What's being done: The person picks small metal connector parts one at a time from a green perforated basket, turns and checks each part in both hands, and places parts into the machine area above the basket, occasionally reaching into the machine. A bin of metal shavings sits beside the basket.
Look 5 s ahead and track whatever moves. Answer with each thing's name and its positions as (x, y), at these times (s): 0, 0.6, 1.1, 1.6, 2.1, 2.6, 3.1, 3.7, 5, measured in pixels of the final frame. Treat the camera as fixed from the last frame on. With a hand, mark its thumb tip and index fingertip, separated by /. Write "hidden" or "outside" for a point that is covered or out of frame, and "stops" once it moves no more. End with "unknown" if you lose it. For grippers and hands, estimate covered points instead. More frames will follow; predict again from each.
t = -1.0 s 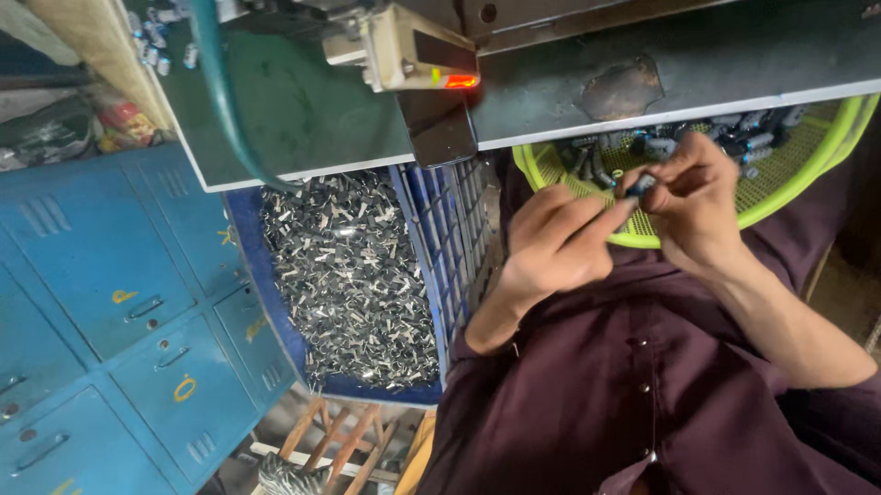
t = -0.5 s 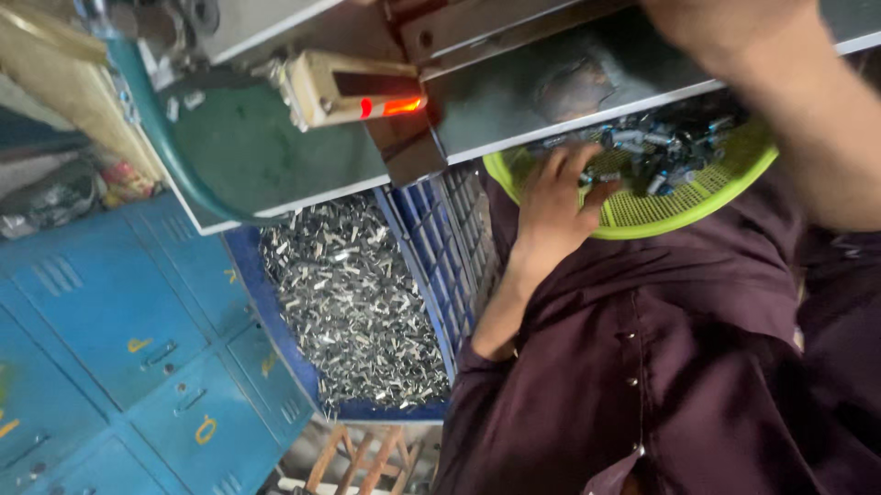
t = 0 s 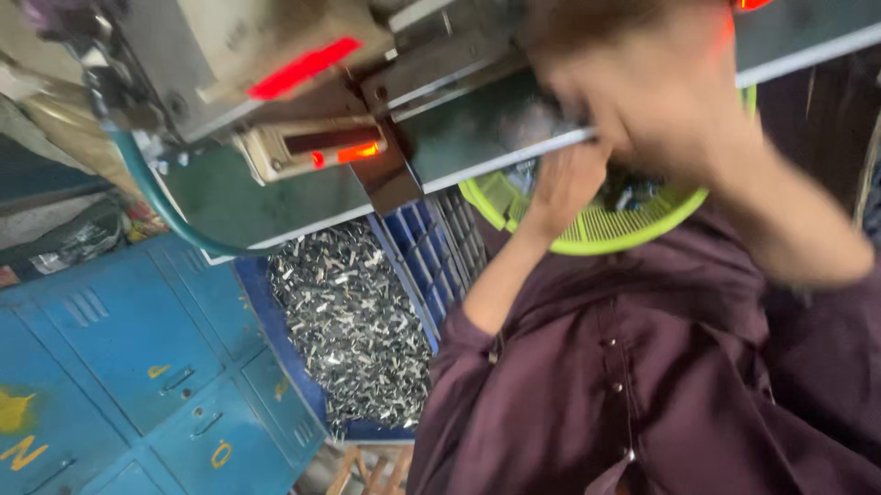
small dark connector part: hidden hidden hidden hidden hidden (556, 204) (519, 208) (550, 195) hidden
left hand: (610, 134)/(615, 131) (605, 218)/(595, 205) (594, 201)/(586, 181) (611, 133)/(605, 125) (596, 207)/(583, 185) (577, 205)/(567, 193) (525, 211)/(530, 203) (548, 203)/(534, 186) (624, 167)/(601, 110)
right hand: (596, 104)/(592, 99) (613, 197)/(651, 181) (619, 50)/(620, 63) (598, 49)/(585, 45) (624, 180)/(635, 167) (620, 167)/(648, 154) outside (594, 187)/(578, 179) outside

